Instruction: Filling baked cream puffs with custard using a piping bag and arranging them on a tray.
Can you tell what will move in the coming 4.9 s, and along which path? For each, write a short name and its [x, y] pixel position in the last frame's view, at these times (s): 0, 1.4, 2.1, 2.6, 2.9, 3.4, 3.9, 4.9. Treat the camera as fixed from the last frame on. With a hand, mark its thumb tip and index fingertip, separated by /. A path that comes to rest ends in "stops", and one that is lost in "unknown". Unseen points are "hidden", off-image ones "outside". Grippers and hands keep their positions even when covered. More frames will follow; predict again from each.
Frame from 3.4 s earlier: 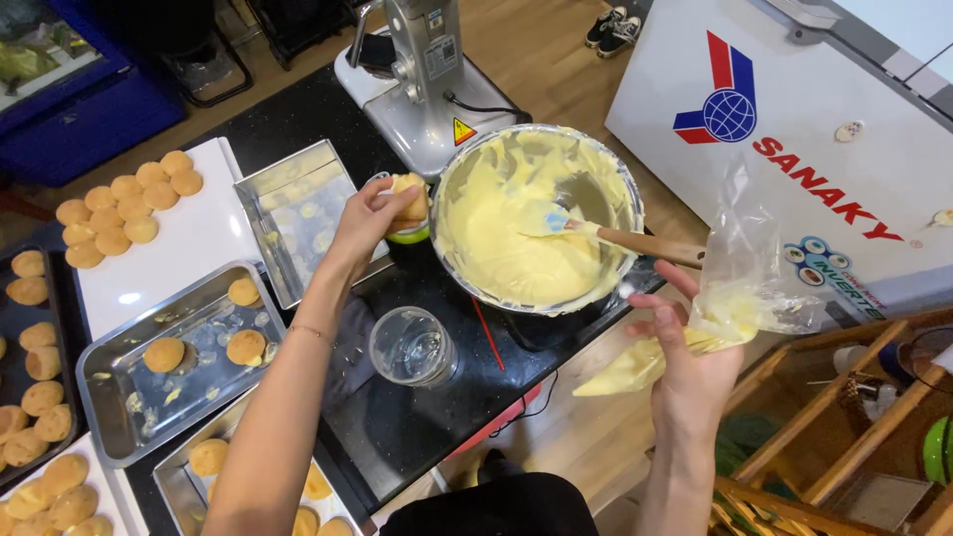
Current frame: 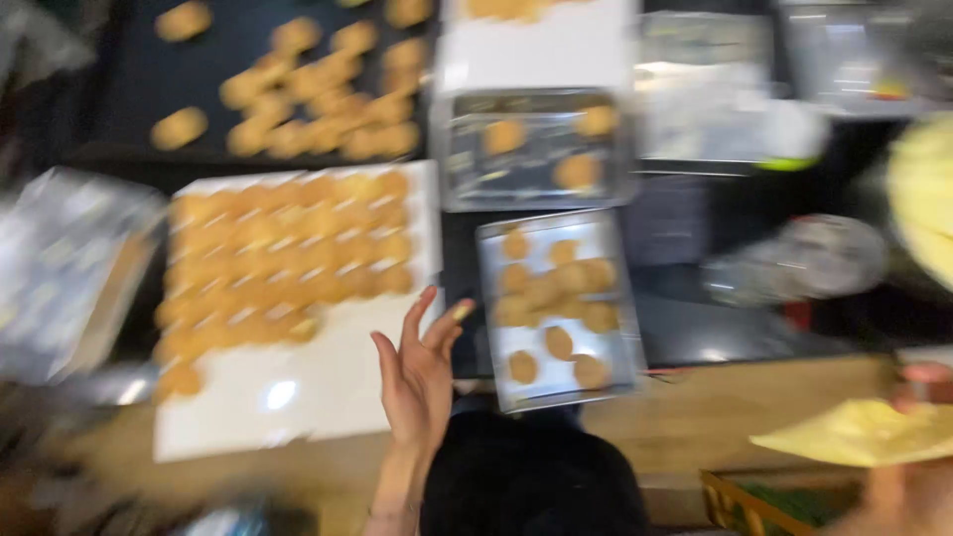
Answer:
clear piping bag of custard: hidden outside [815, 255] [891, 261] [826, 268] [764, 272] [674, 272] [706, 297]
steel mixing bowl of custard: [926, 201] [926, 201] [926, 201] [926, 201] [926, 201] [926, 201] [926, 201] outside
tall clear plastic cup: [804, 264] [932, 255] [859, 300] [859, 300] [859, 300] [859, 300] hidden hidden
left hand: [379, 334]/[438, 292] [840, 289]/[866, 195] [778, 256]/[775, 253] [811, 261]/[814, 227] [705, 246]/[704, 237] [663, 212]/[673, 213] [638, 220]/[645, 236] [890, 109]/[876, 143]

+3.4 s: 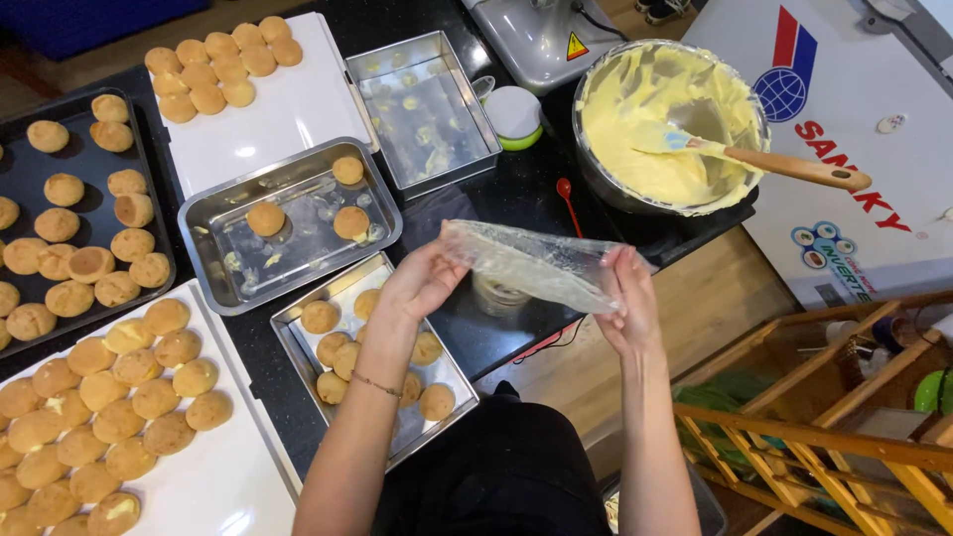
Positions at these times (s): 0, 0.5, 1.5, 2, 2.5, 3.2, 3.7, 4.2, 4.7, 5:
clear piping bag of custard: [524, 268] [490, 282] [504, 302] stops
steel mixing bowl of custard: [670, 128] [670, 128] [668, 156] [689, 41] [434, 139] [419, 168] [443, 167] [426, 174] [411, 175] [381, 149]
blue spatula with wooden handle: [756, 159] [756, 159] [762, 155] [672, 48] outside [599, 224] [623, 187] [599, 236] [607, 274] [607, 297]
left hand: [447, 236]/[456, 234] [438, 247]/[452, 260] [589, 82]/[608, 108] outside [255, 147]/[319, 112] [277, 180]/[342, 157] [316, 196]/[361, 201] [296, 235]/[349, 212] [287, 217]/[340, 194] [231, 181]/[296, 138]
right hand: [625, 257]/[612, 266] [563, 270]/[550, 275] [818, 173]/[817, 157] outside outside [678, 243]/[678, 203] [720, 223]/[720, 175] [700, 259]/[693, 211] [740, 299]/[719, 245] [722, 320]/[707, 267]

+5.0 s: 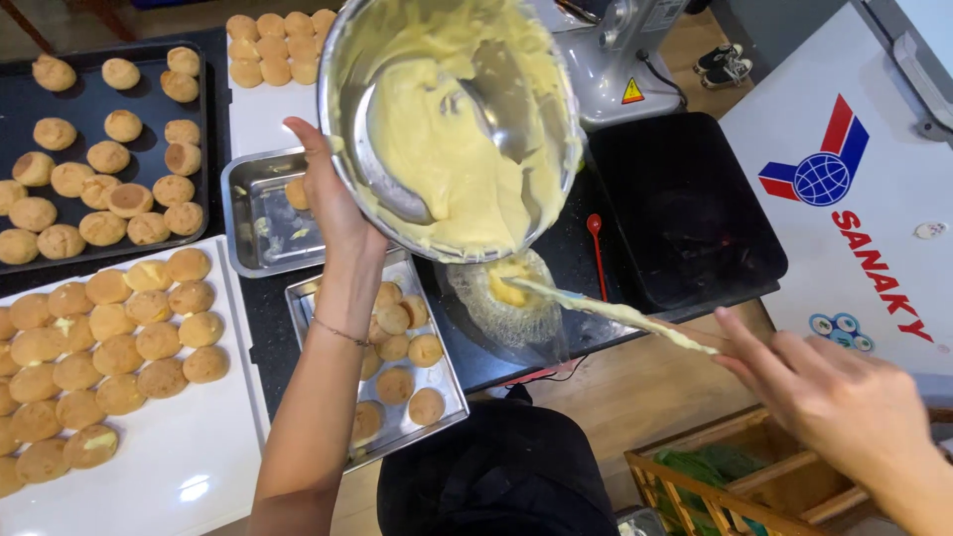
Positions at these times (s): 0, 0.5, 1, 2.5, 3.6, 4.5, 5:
clear piping bag of custard: [506, 293] [506, 293] [506, 293] [531, 289] outside [809, 162] [877, 213]
steel mixing bowl of custard: [450, 122] [403, 166] [489, 93] [712, 186] stops
blue spatula with wooden handle: [625, 316] [632, 304] [704, 318] [819, 243] stops
left hand: [293, 127]/[359, 101] [167, 119]/[300, 102] [231, 92]/[332, 46] [462, 252]/[503, 267] [801, 20]/outside [800, 67]/[803, 86] [754, 286]/[757, 183]
right hand: [734, 362]/[729, 307] [730, 339]/[731, 288] [813, 391]/[797, 386] [606, 323]/[598, 318] outside [874, 110]/[830, 83] [844, 188]/[825, 186]

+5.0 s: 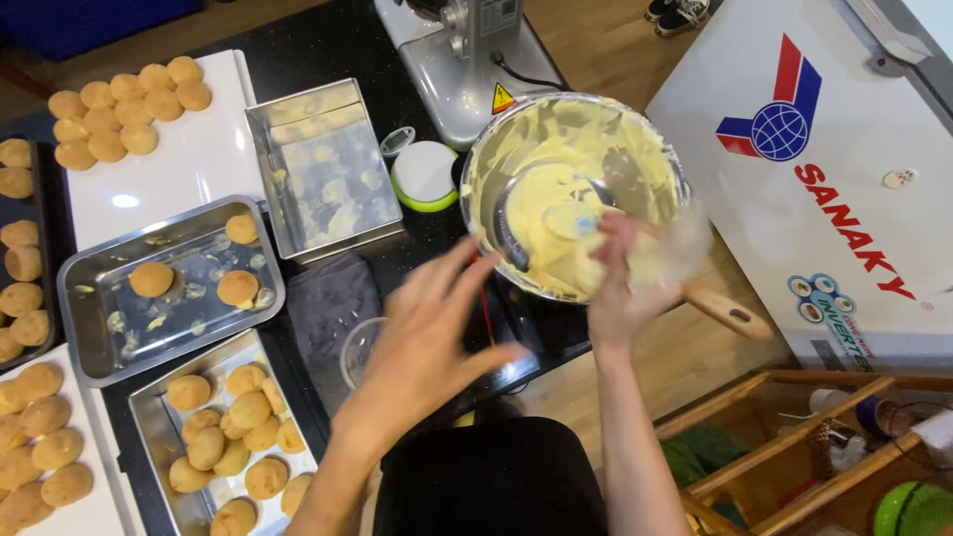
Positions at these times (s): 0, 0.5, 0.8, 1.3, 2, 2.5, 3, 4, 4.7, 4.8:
clear piping bag of custard: [643, 261] [565, 374] [638, 395] [648, 353] [233, 288] [113, 341] [46, 382] outside [161, 455] [152, 458]
left hand: [515, 359]/[492, 244] [437, 344]/[393, 258] [350, 384]/[296, 330] [37, 437]/outside outside outside outside outside outside outside
right hand: [617, 227]/[612, 221] [533, 392]/[540, 375] [668, 408]/[647, 384] [704, 420]/[704, 390] [238, 249]/[213, 234] [117, 305]/[95, 305] [52, 344]/[41, 341] outside [196, 445]/[168, 462] [189, 446]/[157, 464]

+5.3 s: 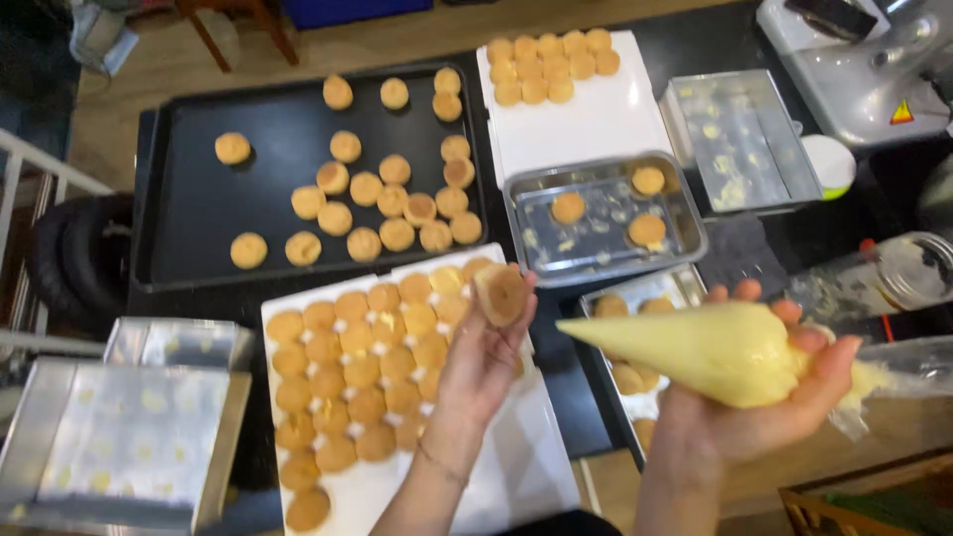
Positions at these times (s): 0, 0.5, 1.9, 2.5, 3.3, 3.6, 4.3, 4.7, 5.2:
clear piping bag of custard: [715, 351] [871, 501] [745, 478] [730, 509] [680, 483] [776, 415] [789, 399] outside [936, 495]
golden cream puff: [502, 293] [617, 451] [560, 489] [550, 484] [497, 444] [403, 412] [492, 424] [669, 358] [545, 407]
left hand: [477, 287]/[506, 271] [605, 458]/[619, 418] [535, 497]/[558, 441] [508, 469]/[545, 440] [456, 442]/[497, 405] [391, 421]/[405, 386] [514, 439]/[479, 402] [654, 355]/[702, 337] [541, 421]/[527, 389]
right hand: [860, 353]/[802, 355] outside/[950, 504] [901, 474]/[812, 467] [905, 500]/[803, 502] [795, 447]/[733, 443] [941, 400]/[872, 408] [929, 371]/[889, 390] outside unknown

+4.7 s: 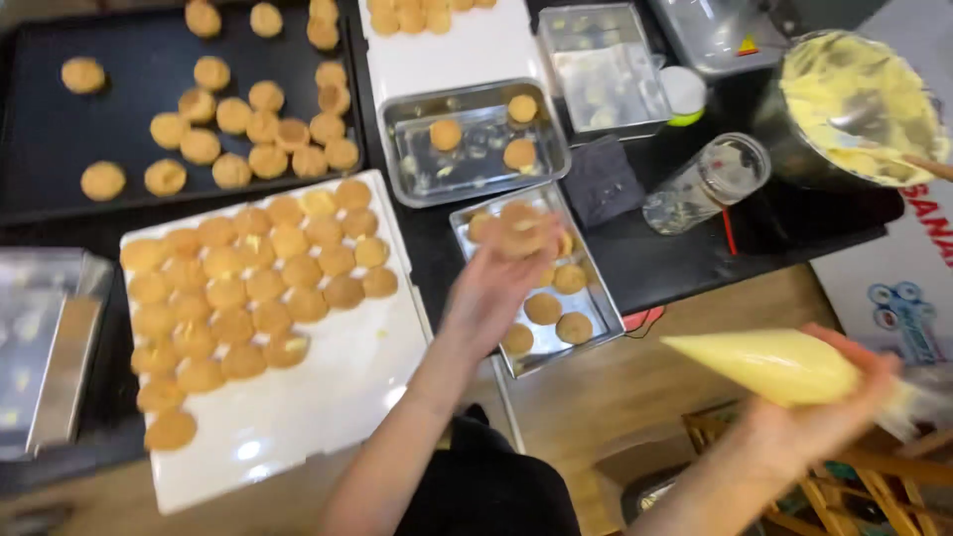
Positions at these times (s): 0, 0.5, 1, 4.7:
clear piping bag of custard: [782, 366] [755, 346] [733, 328] [723, 347]
cream puff with custard smear: [286, 350] [286, 350] [286, 350] [273, 324]
golden cream puff: [520, 231] [429, 296] [363, 324] [326, 324]
left hand: [499, 224]/[549, 211] [419, 305]/[413, 281] [373, 329]/[346, 309] [313, 341]/[285, 306]

